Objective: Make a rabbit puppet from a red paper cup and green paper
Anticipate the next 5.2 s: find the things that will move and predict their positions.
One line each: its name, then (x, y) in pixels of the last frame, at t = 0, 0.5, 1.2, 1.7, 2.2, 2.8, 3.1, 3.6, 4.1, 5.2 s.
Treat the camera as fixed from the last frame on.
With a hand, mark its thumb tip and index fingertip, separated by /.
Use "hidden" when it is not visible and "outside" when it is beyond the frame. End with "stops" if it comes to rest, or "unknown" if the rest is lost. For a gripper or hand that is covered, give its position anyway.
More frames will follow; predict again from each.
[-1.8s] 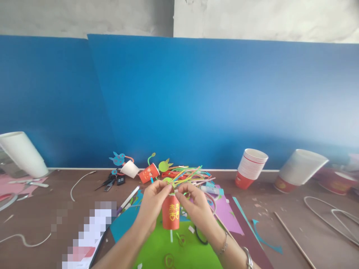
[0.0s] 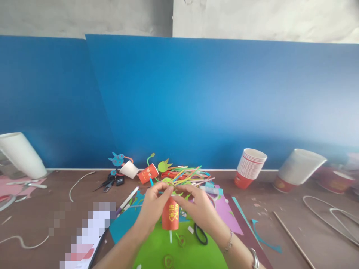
white tape roll: (208, 204) (208, 204) (208, 204) (208, 204) (208, 204) (201, 202) (201, 202) (202, 204) (203, 207) (203, 207)
light blue glue stick: (212, 191) (212, 191) (212, 191) (212, 191) (212, 191) (212, 191) (212, 191) (212, 191) (208, 189) (186, 196)
right hand: (175, 195)/(175, 189) (178, 193)/(180, 206) (178, 195)/(184, 207) (179, 195)/(182, 208) (180, 197)/(184, 207) (200, 201)/(201, 207) (202, 207)/(201, 207) (195, 192)/(191, 198) (210, 191)/(208, 188) (188, 195)/(185, 199)

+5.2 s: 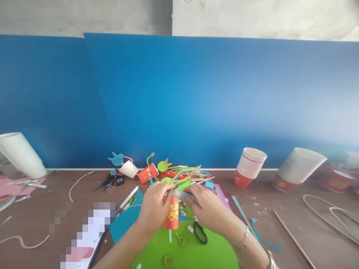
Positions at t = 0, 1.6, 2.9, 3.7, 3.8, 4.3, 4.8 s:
red paper cup with straws: (171, 214) (170, 212) (176, 229) (177, 231) (177, 231) (177, 235) (170, 219)
green paper rabbit head: (167, 182) (168, 185) (184, 197) (185, 199) (185, 199) (186, 200) (171, 188)
left hand: (171, 190)/(174, 192) (164, 182)/(154, 173) (179, 197)/(174, 185) (179, 198)/(175, 186) (179, 198)/(175, 186) (181, 201)/(179, 193) (169, 189)/(166, 183)
right hand: (187, 195)/(185, 199) (187, 184)/(185, 187) (187, 184)/(190, 188) (187, 184)/(189, 187) (186, 186)/(189, 186) (189, 192)/(186, 178) (184, 205)/(179, 207)

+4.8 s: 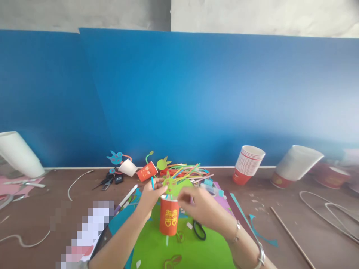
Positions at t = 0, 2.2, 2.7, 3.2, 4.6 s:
white tape roll: (204, 204) (204, 204) (204, 204) (200, 200) (185, 184)
left hand: (168, 186)/(165, 181) (159, 175)/(155, 169) (182, 191)/(182, 196) (174, 185)/(172, 187) (172, 185)/(173, 178)

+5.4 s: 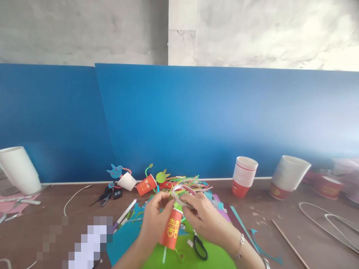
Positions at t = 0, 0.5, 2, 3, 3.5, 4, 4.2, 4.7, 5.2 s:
white tape roll: (183, 195) (182, 197) hidden (212, 226) stops
left hand: (175, 200)/(175, 201) (175, 204)/(177, 209) (175, 196)/(173, 203) (174, 195)/(175, 200) (174, 197)/(175, 203) (176, 199)/(175, 206) (178, 199)/(177, 203) (175, 196)/(171, 209) (172, 200)/(173, 205)
right hand: (187, 206)/(186, 214) (183, 205)/(186, 216) (180, 198)/(179, 199) (177, 204)/(176, 208) (175, 202)/(179, 210) (175, 205)/(175, 207) (177, 203)/(177, 211) (179, 201)/(179, 209) (181, 202)/(179, 209)

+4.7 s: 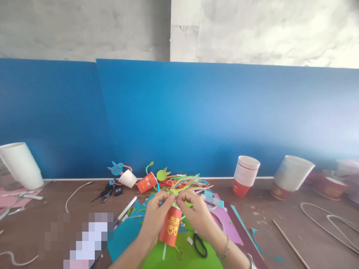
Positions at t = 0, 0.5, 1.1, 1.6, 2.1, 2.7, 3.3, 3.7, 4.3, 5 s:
red paper cup with straws: (171, 226) (173, 227) (174, 227) (174, 227) (172, 227) (172, 226) (181, 222) (182, 223) (183, 225) (186, 229)
green paper rabbit head: (173, 193) (174, 193) (175, 193) (175, 193) (174, 196) (173, 197) (183, 193) (184, 193) (184, 194) (187, 197)
left hand: (176, 194)/(172, 206) (173, 198)/(173, 203) (173, 201)/(177, 202) (175, 202)/(178, 203) (173, 202)/(172, 208) (176, 209)/(163, 185) (184, 218)/(180, 198) (186, 220)/(181, 201) (185, 222)/(181, 201) (191, 226)/(184, 203)
right hand: (180, 199)/(180, 208) (181, 200)/(179, 207) (181, 201)/(181, 211) (184, 204)/(182, 212) (195, 213)/(186, 210) (189, 198)/(187, 199) (192, 187)/(191, 189) (192, 187)/(191, 187) (190, 187)/(191, 188) (189, 189)/(192, 180)

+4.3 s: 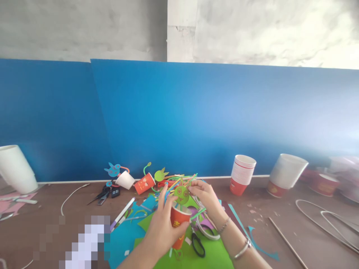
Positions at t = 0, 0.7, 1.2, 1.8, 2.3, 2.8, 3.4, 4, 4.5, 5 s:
red paper cup with straws: (179, 226) (182, 230) (181, 225) (173, 217) (167, 221) (167, 218) (169, 202) stops
green paper rabbit head: (182, 194) (184, 197) (182, 194) (178, 189) (167, 191) (165, 194) (165, 192) stops
white tape roll: (209, 226) (209, 226) (209, 226) (209, 226) (209, 226) (209, 226) (208, 218) (189, 196) (188, 194) (190, 193)
left hand: (183, 222)/(179, 201) (188, 226)/(181, 203) (185, 220)/(170, 188) (183, 209)/(174, 195) (169, 209)/(157, 199) (162, 213)/(141, 197) (187, 211)/(188, 207) (187, 216)/(189, 198) (184, 208)/(186, 208) (181, 205)/(183, 210)
right hand: (188, 187)/(188, 188) (186, 189)/(190, 180) (187, 187)/(189, 180) (191, 188)/(188, 174) (192, 219)/(187, 224) (188, 252)/(180, 251) (195, 208)/(191, 205) (191, 207)/(190, 213) (189, 207)/(187, 213) (187, 207)/(185, 218)

